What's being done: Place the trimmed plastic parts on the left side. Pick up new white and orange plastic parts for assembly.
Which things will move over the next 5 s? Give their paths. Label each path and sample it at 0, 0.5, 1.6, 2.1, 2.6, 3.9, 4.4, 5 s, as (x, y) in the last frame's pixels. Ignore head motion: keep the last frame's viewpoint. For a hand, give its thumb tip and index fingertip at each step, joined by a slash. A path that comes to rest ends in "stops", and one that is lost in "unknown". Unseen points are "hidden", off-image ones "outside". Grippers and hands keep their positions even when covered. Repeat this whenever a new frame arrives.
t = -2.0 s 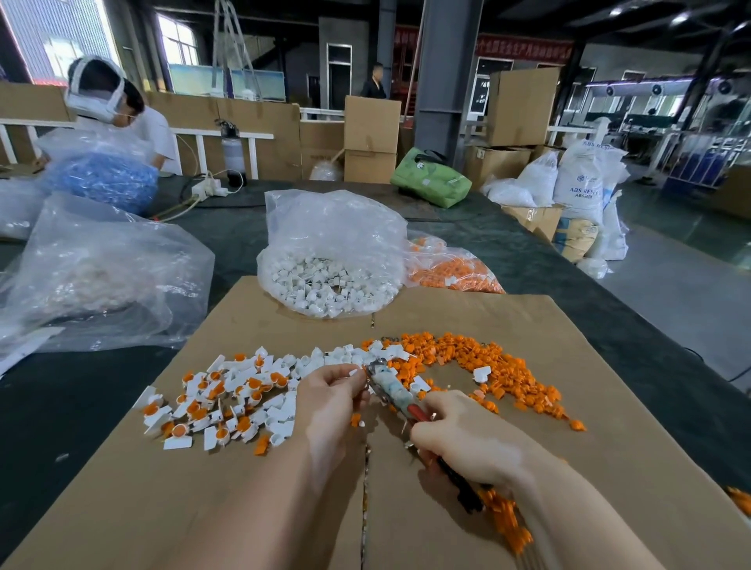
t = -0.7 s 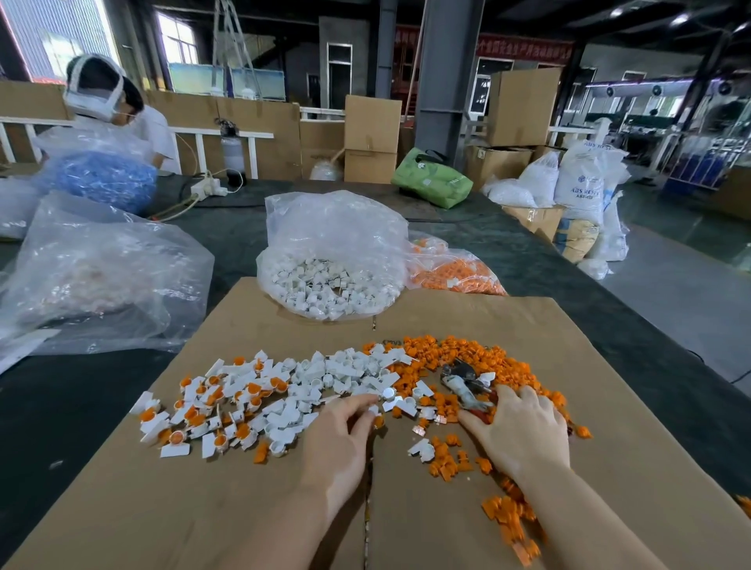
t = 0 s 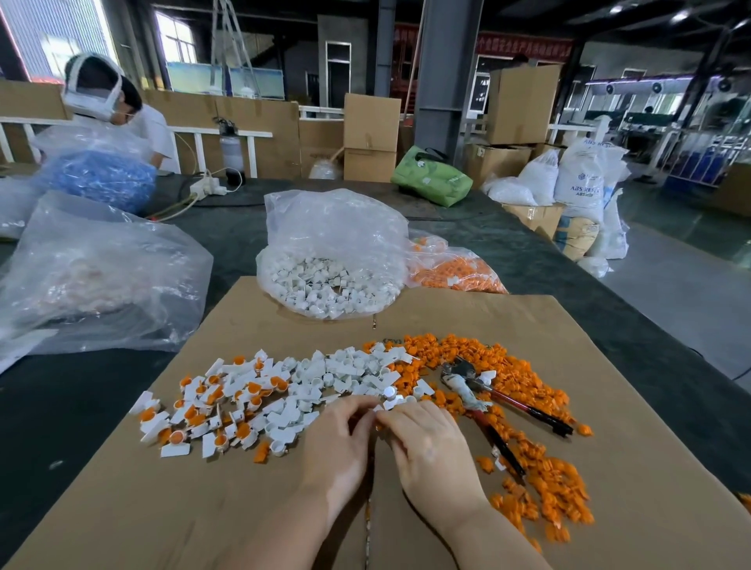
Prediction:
assembled white and orange plastic part: (379, 417) (383, 424) (382, 425) (382, 419) (355, 399) hidden hidden hidden
white plastic housing: hidden hidden hidden hidden hidden hidden (374, 410) (391, 414)
left hand: (375, 407)/(388, 400) (394, 436)/(402, 403) (396, 431)/(394, 404) (391, 432)/(390, 400) (366, 402)/(369, 394) (347, 390)/(348, 398) (379, 402)/(383, 407) (389, 411)/(387, 417)
right hand: (391, 439)/(377, 423) (394, 434)/(391, 433) (396, 433)/(393, 431) (405, 427)/(400, 423) (417, 427)/(410, 419) (402, 434)/(408, 421) (412, 452)/(409, 423) (411, 415)/(404, 405)

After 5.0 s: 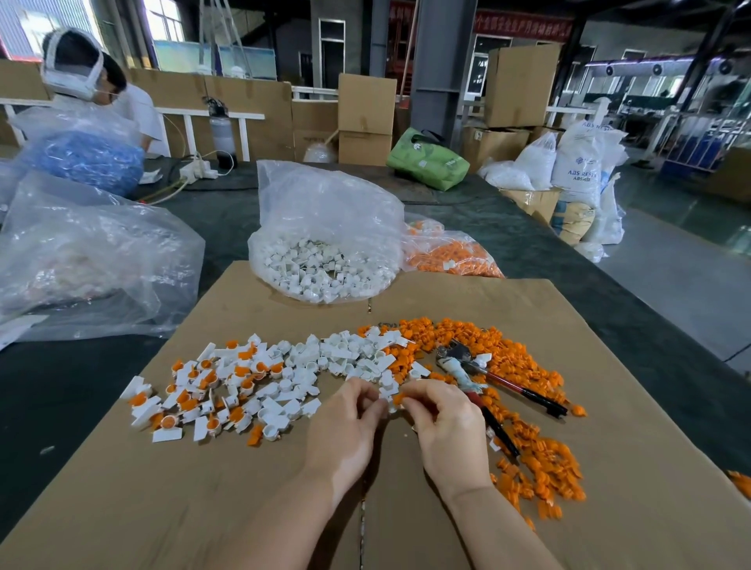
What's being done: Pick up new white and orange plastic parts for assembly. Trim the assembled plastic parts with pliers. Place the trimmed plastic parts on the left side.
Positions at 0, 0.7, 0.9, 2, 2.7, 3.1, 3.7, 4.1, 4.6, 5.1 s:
red-and-black handled pliers: (482, 384) (482, 384) (482, 384) (482, 384) (468, 375) (467, 367) (405, 408) (403, 410) (427, 390) (460, 381)
white plastic housing: (386, 397) (385, 400) (387, 401) (379, 394) (378, 389) (371, 381) (351, 366) (348, 371) (351, 377) (371, 392)
orange plastic cap: (398, 400) (393, 404) (392, 403) (385, 400) (386, 396) (381, 387) (359, 367) (357, 370) (361, 379) (374, 401)
left hand: (384, 394)/(382, 400) (385, 398)/(387, 402) (386, 398)/(389, 403) (374, 390)/(384, 383) (382, 385)/(379, 380) (378, 380)/(374, 374) (350, 363)/(351, 362) (350, 373)/(350, 369) (354, 377)/(351, 372) (364, 382)/(376, 368)
right hand: (406, 398)/(399, 387) (397, 419)/(399, 421) (396, 412)/(395, 414) (390, 404)/(382, 386) (464, 378)/(490, 356) (463, 370)/(483, 363) (401, 413)/(403, 427) (392, 416)/(407, 424) (408, 391)/(425, 395) (436, 380)/(472, 364)

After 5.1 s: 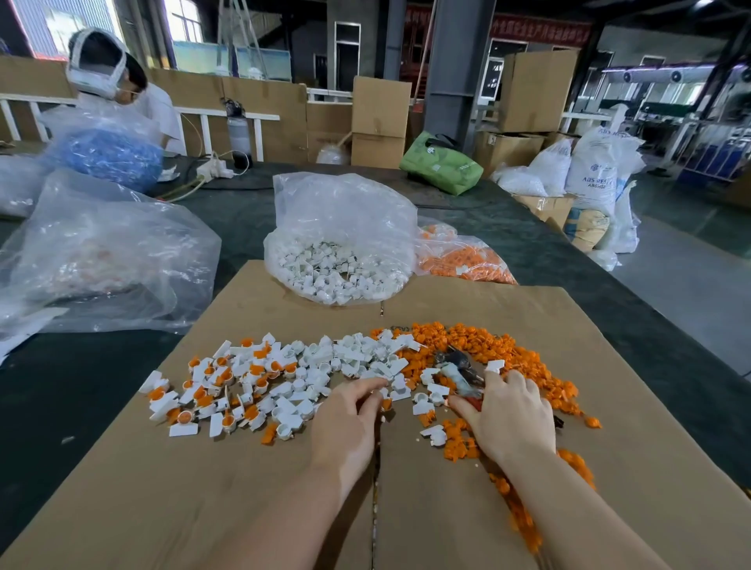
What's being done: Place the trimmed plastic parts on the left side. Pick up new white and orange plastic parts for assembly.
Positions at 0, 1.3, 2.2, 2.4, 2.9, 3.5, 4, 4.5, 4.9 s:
white plastic housing: (384, 395) (387, 406) (286, 372) hidden hidden hidden hidden hidden hidden
orange plastic cap: (386, 404) (390, 412) (284, 374) hidden hidden hidden hidden hidden hidden
white plastic housing: hidden hidden hidden hidden (376, 401) (387, 409) (386, 411) (390, 397) (387, 396)
orange plastic cap: hidden hidden hidden hidden hidden hidden (413, 402) (404, 393) (398, 401)
left hand: (377, 384)/(389, 372) (398, 414)/(399, 390) (281, 364)/(290, 353) (308, 363)/(315, 345) (361, 392)/(376, 388) (391, 405)/(391, 397) (388, 405)/(388, 386) (391, 389)/(389, 398) (385, 391)/(387, 399)
right hand: (448, 385)/(485, 370) (400, 419)/(396, 411) (429, 409)/(420, 402) (431, 416)/(418, 403) (379, 429)/(387, 425) (417, 407)/(419, 410) (419, 396)/(416, 399) (410, 400)/(414, 409) (405, 405)/(410, 415)

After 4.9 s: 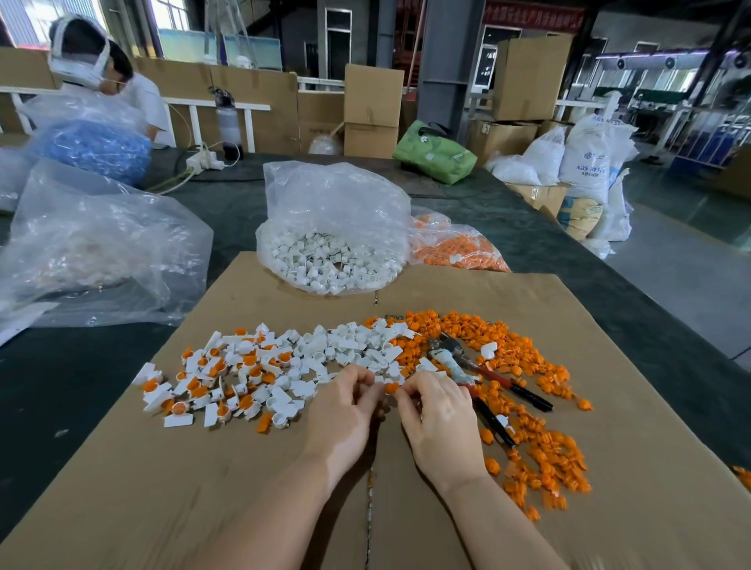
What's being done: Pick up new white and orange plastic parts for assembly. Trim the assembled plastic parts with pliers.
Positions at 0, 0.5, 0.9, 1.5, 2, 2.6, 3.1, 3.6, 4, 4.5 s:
red-and-black handled pliers: (476, 378) (476, 378) (476, 378) (476, 378) (476, 378) (472, 376) (436, 366) (409, 387) (410, 387) (417, 390)
white plastic housing: (381, 383) (384, 386) (381, 382) (380, 383) (378, 383) (376, 379) (366, 360) (354, 348) stops
orange plastic cap: (392, 388) (391, 391) (388, 391) (389, 390) (386, 389) (385, 384) (375, 362) (363, 349) stops
left hand: (380, 379)/(381, 386) (383, 389)/(384, 391) (375, 383)/(381, 378) (379, 383)/(383, 380) (380, 384)/(379, 380) (378, 380)/(380, 377) (372, 362)/(372, 363) (355, 350)/(359, 350) (356, 351)/(358, 350) (361, 354)/(362, 352)
right hand: (399, 391)/(405, 401) (394, 399)/(404, 411) (392, 399)/(388, 373) (394, 400)/(386, 380) (400, 393)/(398, 373) (461, 381)/(495, 371) (430, 360)/(442, 375) (404, 382)/(404, 403) (396, 397)/(407, 403) (407, 409)/(412, 401)

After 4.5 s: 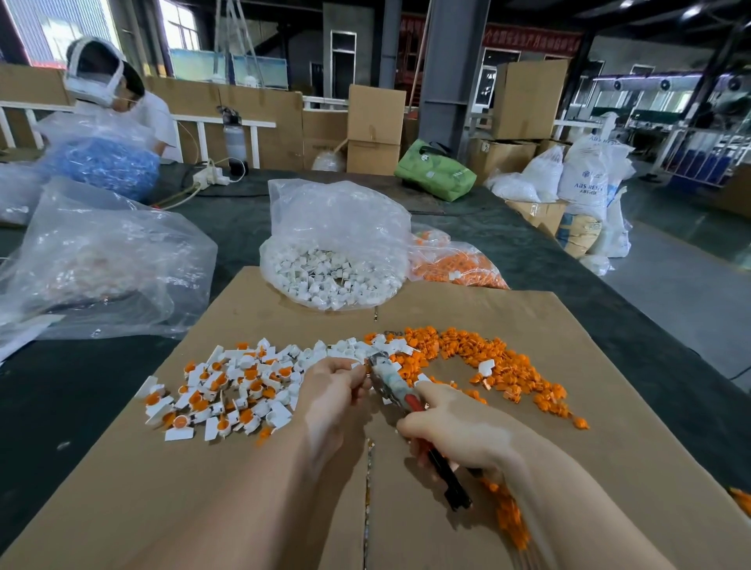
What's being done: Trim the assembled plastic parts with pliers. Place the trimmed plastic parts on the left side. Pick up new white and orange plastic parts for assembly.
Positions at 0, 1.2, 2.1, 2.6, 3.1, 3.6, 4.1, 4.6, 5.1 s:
red-and-black handled pliers: (414, 407) (455, 392) (465, 392) stops
white plastic housing: (358, 367) (381, 392) (385, 398) (382, 410) (383, 408) (384, 407) (371, 397) (286, 360) hidden
orange plastic cap: (366, 367) (383, 402) (386, 407) (386, 410) (385, 414) (385, 413) (374, 393) (283, 363) hidden
left hand: (360, 369)/(361, 368) (374, 383)/(389, 377) (392, 410)/(394, 385) (391, 416)/(397, 388) (392, 414)/(394, 389) (394, 412)/(394, 386) (378, 395)/(386, 381) (286, 358)/(287, 346) (387, 392)/(407, 366)
right hand: (404, 426)/(410, 418) (429, 389)/(471, 371) (407, 411)/(398, 402) (392, 416)/(392, 417) (397, 412)/(396, 410) (404, 415)/(395, 405) (410, 411)/(400, 397) (425, 421)/(417, 405) (410, 428)/(408, 415)

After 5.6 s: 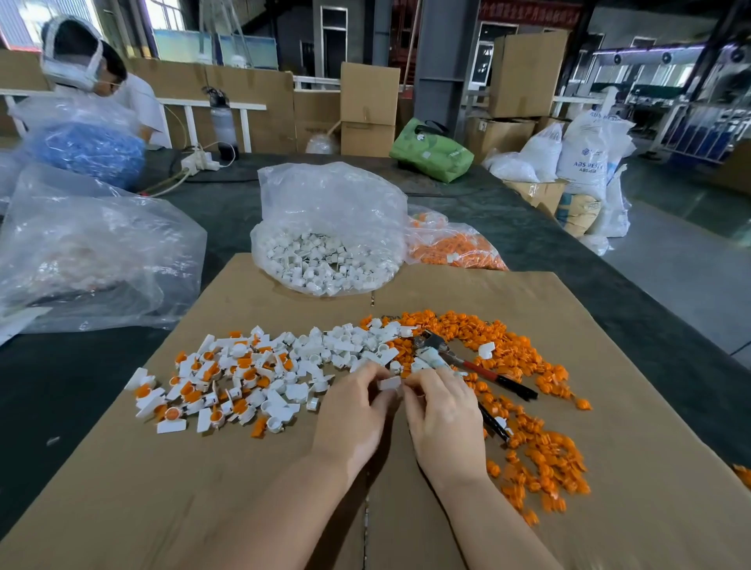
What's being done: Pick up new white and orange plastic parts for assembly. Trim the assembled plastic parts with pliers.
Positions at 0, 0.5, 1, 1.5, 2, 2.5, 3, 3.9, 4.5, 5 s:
red-and-black handled pliers: (466, 376) (466, 376) (466, 376) (466, 376) (466, 376) (466, 376) (459, 374) (405, 384) (410, 388) (466, 376)
white plastic housing: (388, 383) (380, 381) (386, 391) (381, 385) (381, 388) (380, 383) (380, 377) (352, 341) (353, 351) (374, 376)
orange plastic cap: hidden (392, 386) (394, 395) (389, 392) (388, 392) (390, 389) (389, 383) (360, 342) (362, 352) (378, 388)
left hand: (395, 381)/(397, 382) (377, 384)/(382, 379) (380, 392)/(386, 389) (374, 384)/(385, 374) (377, 386)/(389, 376) (385, 383)/(387, 374) (382, 376)/(386, 367) (350, 339)/(350, 336) (358, 352)/(355, 346) (369, 371)/(378, 359)
right hand: (407, 392)/(409, 392) (397, 388)/(399, 393) (398, 404)/(410, 415) (391, 400)/(388, 376) (394, 399)/(386, 380) (410, 390)/(415, 362) (451, 381)/(483, 351) (414, 396)/(401, 402) (399, 395)/(416, 401) (444, 376)/(480, 356)

